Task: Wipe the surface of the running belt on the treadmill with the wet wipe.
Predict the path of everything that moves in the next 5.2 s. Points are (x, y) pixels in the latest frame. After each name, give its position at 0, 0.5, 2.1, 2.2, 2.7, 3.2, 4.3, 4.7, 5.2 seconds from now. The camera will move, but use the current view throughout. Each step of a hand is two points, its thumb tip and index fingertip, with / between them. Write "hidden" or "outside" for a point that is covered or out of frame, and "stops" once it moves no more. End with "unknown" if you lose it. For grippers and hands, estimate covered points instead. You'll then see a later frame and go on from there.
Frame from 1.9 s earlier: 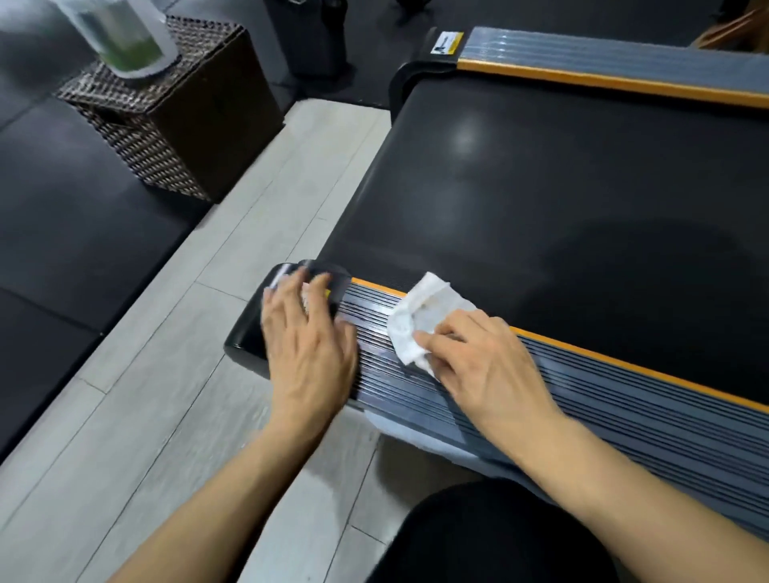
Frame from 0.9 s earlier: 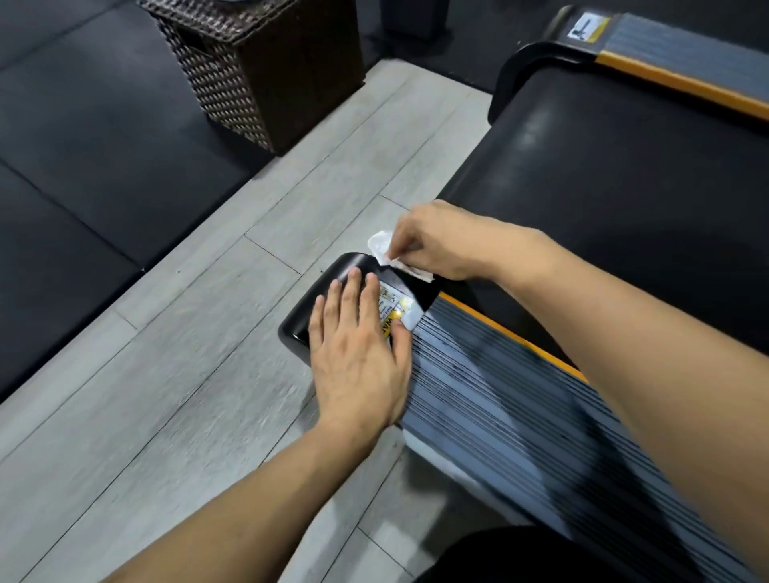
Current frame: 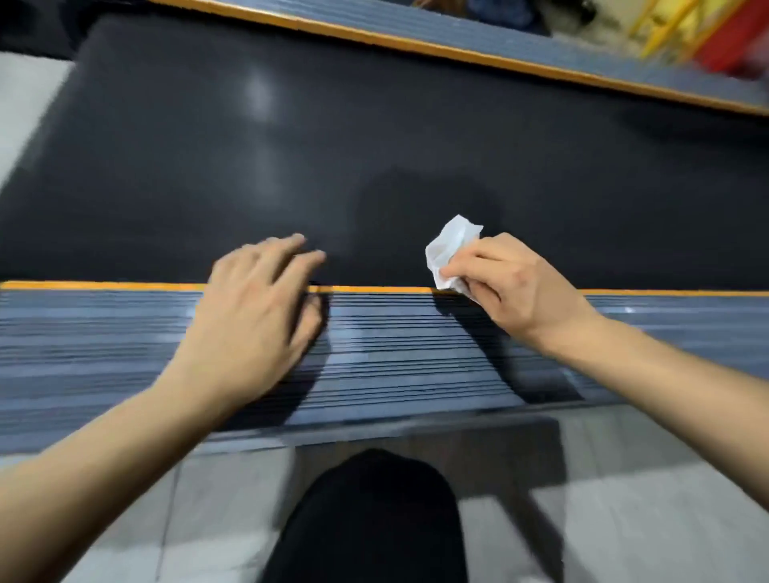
white wet wipe: (452, 250) (748, 248) outside outside outside outside outside outside outside
left hand: (312, 301)/(310, 263) (661, 273)/(642, 248) (753, 156)/(758, 135) (753, 154)/(757, 134) (756, 149)/(763, 134) (759, 150)/(764, 133) (756, 151)/(758, 136) (760, 152)/(761, 137) (762, 149)/(766, 133)
right hand: (475, 275)/(451, 278) (754, 272)/(733, 259) outside outside outside outside outside outside outside

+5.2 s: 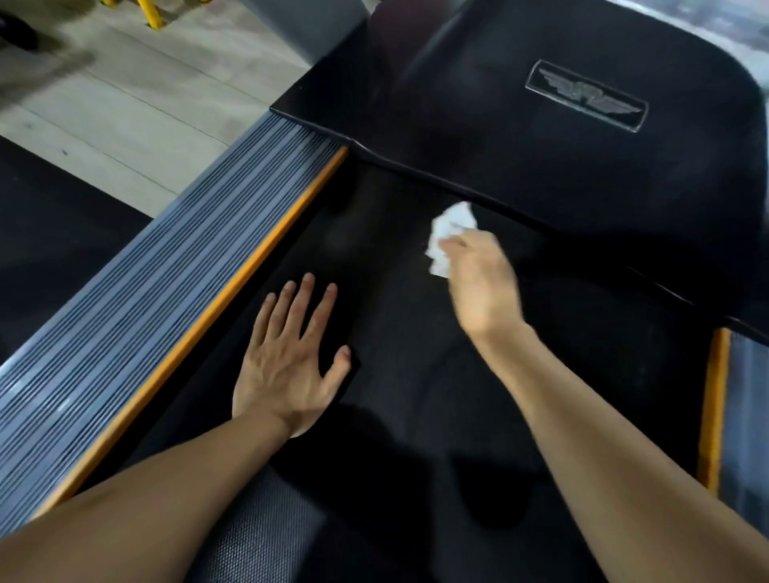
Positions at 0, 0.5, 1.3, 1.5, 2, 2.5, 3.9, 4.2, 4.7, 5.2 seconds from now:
white wet wipe: (449, 233) (340, 213) (552, 309) (593, 297) (457, 266) (665, 313) (606, 314) (497, 311) (511, 315) (346, 185)
left hand: (347, 342)/(328, 282) (345, 343)/(326, 286) (394, 449)/(356, 383) (393, 443)/(356, 379) (405, 453)/(397, 387) (407, 453)/(398, 387) (408, 453)/(398, 386) (407, 454)/(399, 387) (357, 448)/(342, 381) (277, 439)/(253, 375)
right hand: (460, 262)/(445, 259) (332, 240)/(321, 228) (569, 349)/(544, 328) (620, 294)/(610, 279) (459, 297)/(442, 280) (656, 342)/(642, 328) (581, 333)/(562, 333) (504, 364)/(486, 329) (551, 342)/(521, 334) (372, 194)/(352, 181)

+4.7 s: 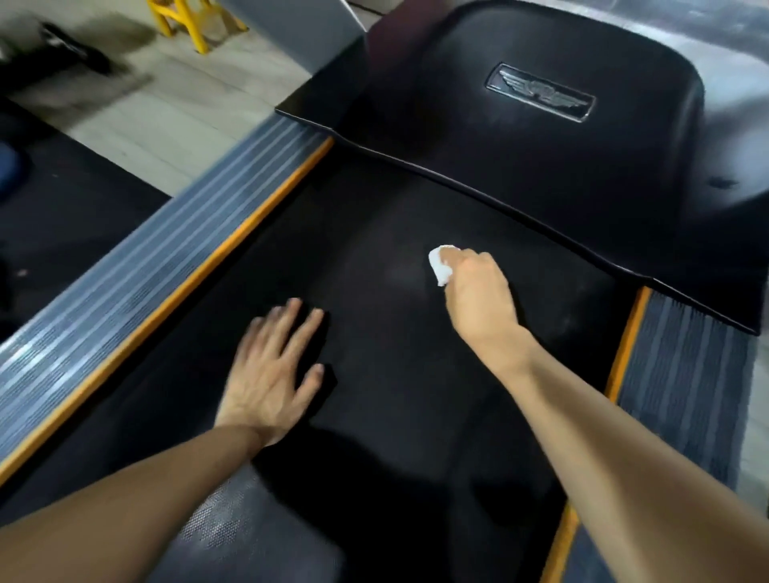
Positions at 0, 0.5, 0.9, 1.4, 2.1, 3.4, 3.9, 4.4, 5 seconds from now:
white wet wipe: (442, 263) (320, 163) (310, 190) (250, 244) (307, 191) (365, 227) (322, 274) (345, 273) (334, 355)
left hand: (314, 364)/(309, 315) (254, 352)/(240, 306) (253, 352)/(236, 306) (252, 348)/(237, 306) (254, 350)/(238, 305) (254, 352)/(243, 306) (349, 402)/(290, 369) stops
right hand: (475, 286)/(450, 278) (339, 170)/(325, 160) (329, 200)/(320, 195) (251, 257)/(254, 243) (325, 205)/(319, 198) (382, 244)/(366, 228) (339, 272)/(330, 275) (351, 280)/(348, 279) (356, 369)/(331, 364)

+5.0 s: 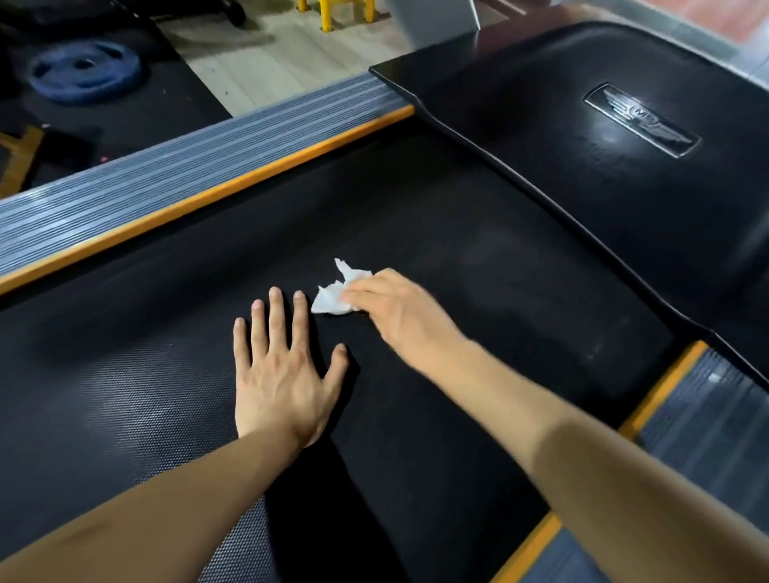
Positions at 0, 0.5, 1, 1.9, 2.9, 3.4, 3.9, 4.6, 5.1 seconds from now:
white wet wipe: (340, 291) (351, 311) (526, 246) (407, 369) (540, 336) (587, 338) (444, 470) (358, 299) (296, 184)
left hand: (340, 343)/(295, 293) (342, 345)/(297, 292) (343, 347)/(298, 294) (372, 460)/(337, 393) (375, 463)/(333, 390) (373, 460)/(332, 389) (370, 474)/(334, 394) (185, 380)/(167, 323) (190, 375)/(166, 320)
right hand: (356, 311)/(334, 301) (388, 338)/(359, 330) (544, 270)/(531, 267) (447, 375)/(422, 377) (579, 352)/(557, 351) (626, 350)/(605, 338) (495, 476)/(474, 467) (384, 303)/(368, 297) (294, 184)/(306, 193)

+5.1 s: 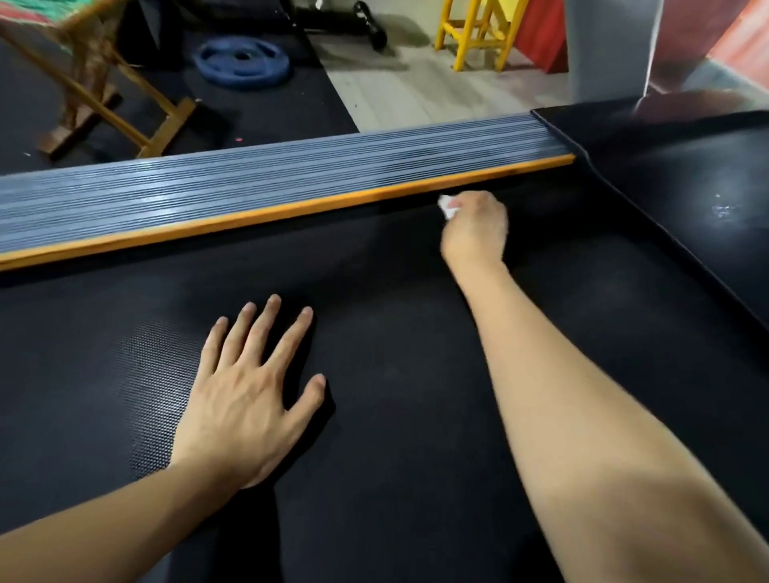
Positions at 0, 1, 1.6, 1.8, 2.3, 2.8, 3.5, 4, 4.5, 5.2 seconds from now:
white wet wipe: (449, 206) (442, 224) (344, 314) (448, 277) (516, 289) (542, 310) (557, 328) (490, 390) (626, 384) outside
left hand: (317, 376)/(304, 310) (318, 375)/(300, 310) (317, 374)/(281, 308) (318, 373)/(283, 305) (317, 375)/(282, 307) (319, 374)/(283, 304) (319, 380)/(284, 311) outside/(333, 527) outside/(337, 526) outside/(339, 525)
right hand: (451, 205)/(453, 217) (459, 243)/(449, 239) (350, 331)/(348, 328) (466, 295)/(453, 291) (538, 313)/(520, 306) (563, 338)/(546, 316) (598, 369)/(576, 357) (529, 428)/(500, 403) (671, 414)/(640, 392) outside

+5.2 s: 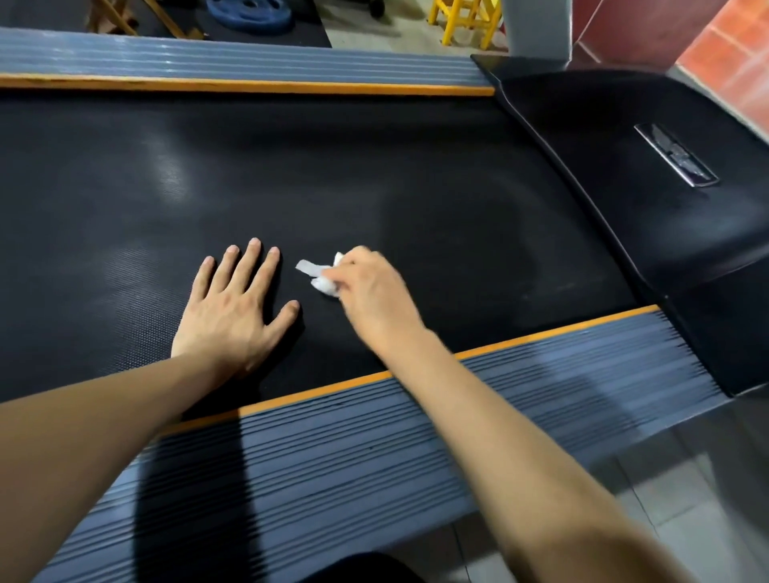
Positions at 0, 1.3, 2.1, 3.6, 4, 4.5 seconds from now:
white wet wipe: (323, 275) (448, 283) (245, 214) (248, 107) (205, 222) (179, 211)
left hand: (293, 300)/(271, 245) (292, 301)/(270, 249) (230, 266)/(210, 230) (208, 315)/(151, 299) (207, 313)/(148, 295) (207, 312)/(146, 291)
right hand: (328, 290)/(322, 294) (455, 291)/(464, 290) (256, 216)/(244, 219) (264, 107)/(256, 110) (231, 228)/(204, 226) (201, 207)/(169, 217)

